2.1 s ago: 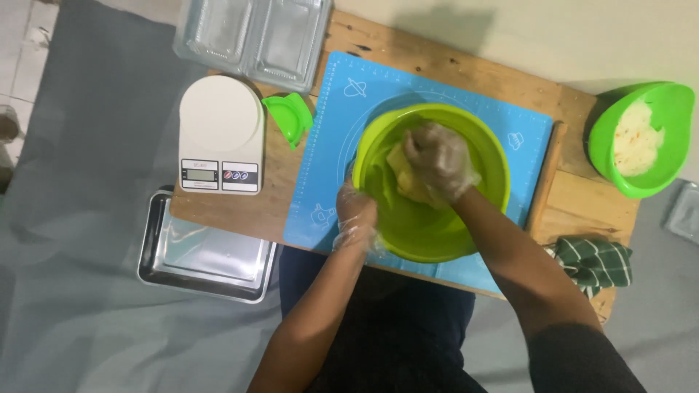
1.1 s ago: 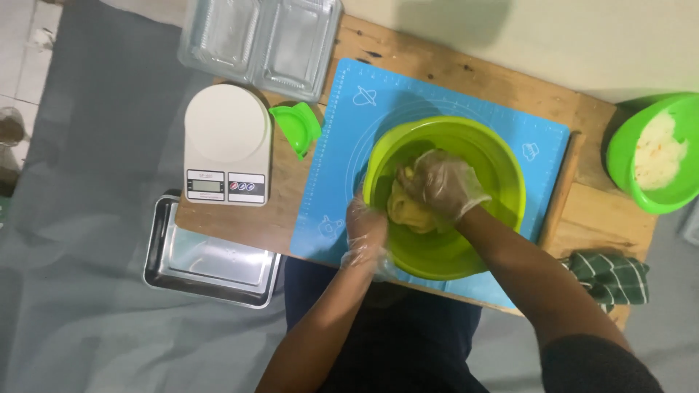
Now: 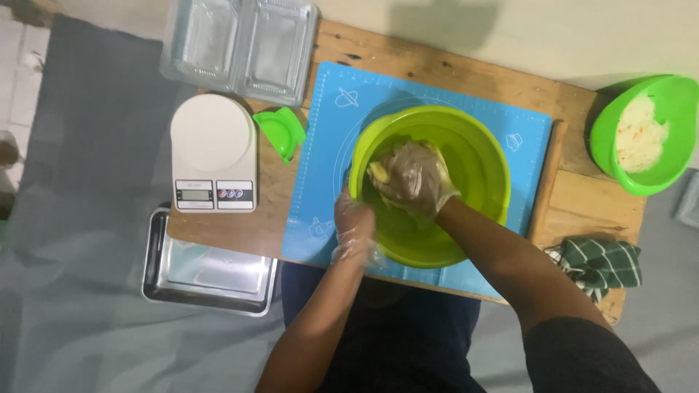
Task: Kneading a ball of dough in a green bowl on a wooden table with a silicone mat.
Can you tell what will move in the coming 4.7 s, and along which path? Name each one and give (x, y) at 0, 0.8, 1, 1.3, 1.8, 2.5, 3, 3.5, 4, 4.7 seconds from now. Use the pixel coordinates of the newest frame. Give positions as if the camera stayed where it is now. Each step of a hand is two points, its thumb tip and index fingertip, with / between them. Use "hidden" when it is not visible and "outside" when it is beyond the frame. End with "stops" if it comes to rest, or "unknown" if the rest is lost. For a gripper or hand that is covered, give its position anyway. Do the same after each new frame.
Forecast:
yellow ball of dough: (404, 175) (420, 216) (417, 211) (418, 208) (415, 215) (420, 202) (425, 219) (418, 213) (409, 203) (406, 188)
left hand: (382, 194)/(377, 180) (387, 201)/(377, 182) (382, 203)/(375, 179) (380, 195)/(367, 178) (382, 199)/(375, 187) (381, 190)/(365, 173) (382, 197)/(370, 179) (378, 193)/(364, 175) (378, 205)/(368, 179) (372, 194)/(369, 177)
right hand: (374, 187)/(389, 173) (412, 223)/(410, 177) (400, 203)/(425, 188) (408, 182)/(421, 184) (403, 236)/(397, 189) (420, 176)/(421, 169) (409, 235)/(425, 191) (402, 207)/(425, 197) (416, 219)/(423, 174) (372, 174)/(387, 170)

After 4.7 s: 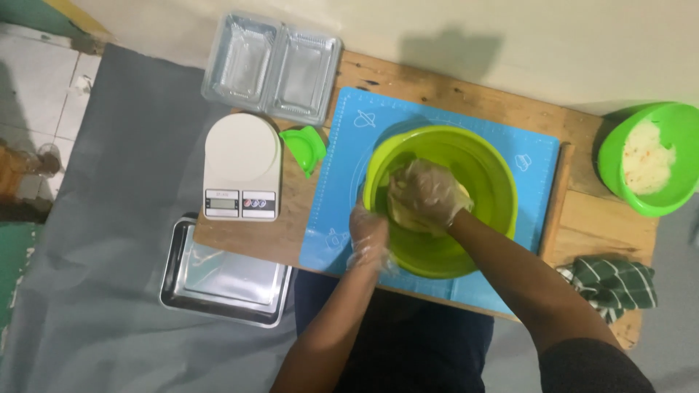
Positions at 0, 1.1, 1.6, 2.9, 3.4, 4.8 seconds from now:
yellow ball of dough: (422, 203) (418, 204) (426, 210) (432, 208) (432, 194) (420, 180)
left hand: (390, 208)/(387, 192) (386, 205)/(385, 192) (404, 212)/(395, 199) (399, 200)/(386, 191) (395, 202)/(390, 188) (401, 204)/(395, 194)
right hand: (390, 190)/(404, 186) (400, 189)/(415, 177) (436, 199)/(454, 196) (450, 216)/(441, 175) (386, 211)/(409, 192) (398, 186)/(427, 159)

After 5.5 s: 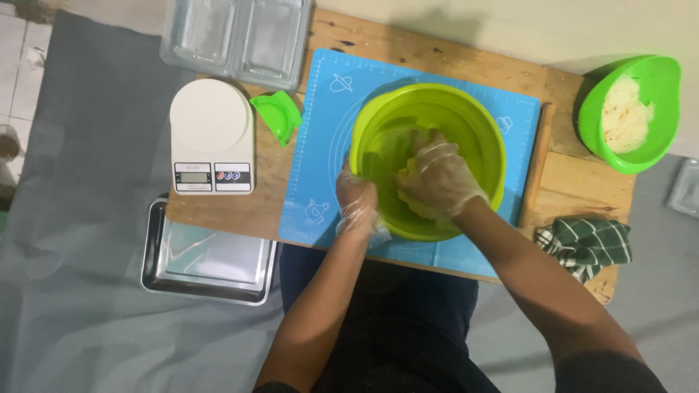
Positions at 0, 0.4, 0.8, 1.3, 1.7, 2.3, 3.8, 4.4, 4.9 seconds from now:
yellow ball of dough: (421, 188) (416, 179) (416, 179) (400, 174) (401, 166) (399, 185) (405, 174) (407, 172) (400, 159)
right hand: (406, 165)/(422, 131) (406, 144)/(427, 139) (411, 147)/(409, 141) (376, 170)/(400, 150) (408, 133)/(409, 125) (390, 208)/(383, 154) (378, 141)/(404, 141) (383, 206)/(384, 141) (388, 122)/(397, 128)

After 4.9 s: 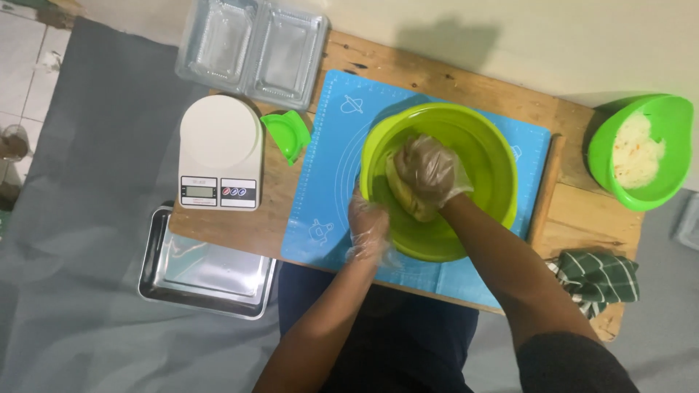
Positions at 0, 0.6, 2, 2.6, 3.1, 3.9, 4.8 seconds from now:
yellow ball of dough: (411, 187) (410, 190) (422, 192) (434, 201) (426, 198) (420, 191) (422, 188)
left hand: (397, 191)/(388, 174) (396, 186)/(385, 176) (408, 189)/(384, 168) (390, 204)/(373, 175) (398, 195)/(382, 176) (398, 191)/(372, 172) (396, 187)/(378, 167)
right hand: (401, 149)/(410, 156) (410, 204)/(412, 161) (407, 175)/(427, 168) (415, 161)/(424, 162) (391, 196)/(418, 162) (435, 168)/(422, 151) (420, 162)/(417, 147)

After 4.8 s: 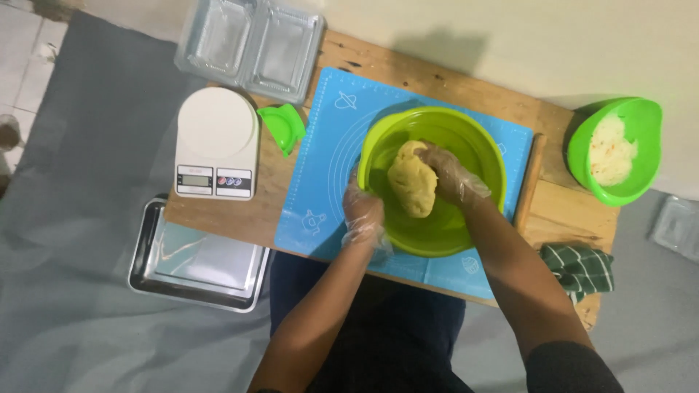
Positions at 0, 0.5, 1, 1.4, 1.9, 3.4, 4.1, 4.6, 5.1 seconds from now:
yellow ball of dough: (413, 180) (406, 181) (413, 182) (408, 197) (405, 188) (424, 186) (414, 208) (417, 201) (417, 186)
left hand: (388, 178)/(371, 160) (397, 183)/(375, 160) (394, 174)/(377, 156) (393, 183)/(375, 158) (386, 193)/(372, 157) (389, 176)/(374, 161) (393, 196)/(387, 170) (385, 188)/(375, 164) (394, 193)/(376, 167)
right hand: (411, 155)/(409, 141) (382, 184)/(407, 159) (422, 144)/(418, 146) (398, 192)/(397, 164) (385, 153)/(402, 145) (376, 164)/(388, 160) (395, 222)/(402, 179) (389, 179)/(397, 169) (448, 223)/(455, 201)

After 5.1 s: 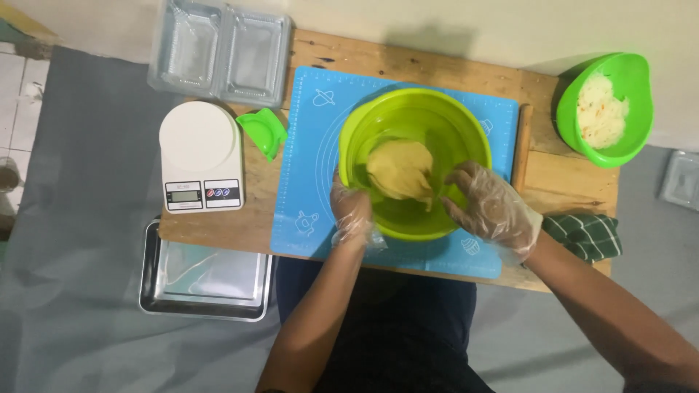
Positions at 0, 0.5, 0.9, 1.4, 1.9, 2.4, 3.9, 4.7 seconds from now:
left hand: (377, 180)/(356, 157) (366, 189)/(349, 157) (372, 164)/(354, 152) (370, 185)/(358, 157) (370, 171)/(353, 150) (376, 184)/(355, 153) (368, 170)/(356, 156) (369, 171)/(356, 152)
right hand: (436, 203)/(441, 180) (356, 172)/(371, 156) (395, 152)/(386, 139) (385, 200)/(377, 151) (362, 171)/(375, 157) (415, 188)/(422, 156) (373, 181)/(375, 142) (405, 164)/(401, 131)

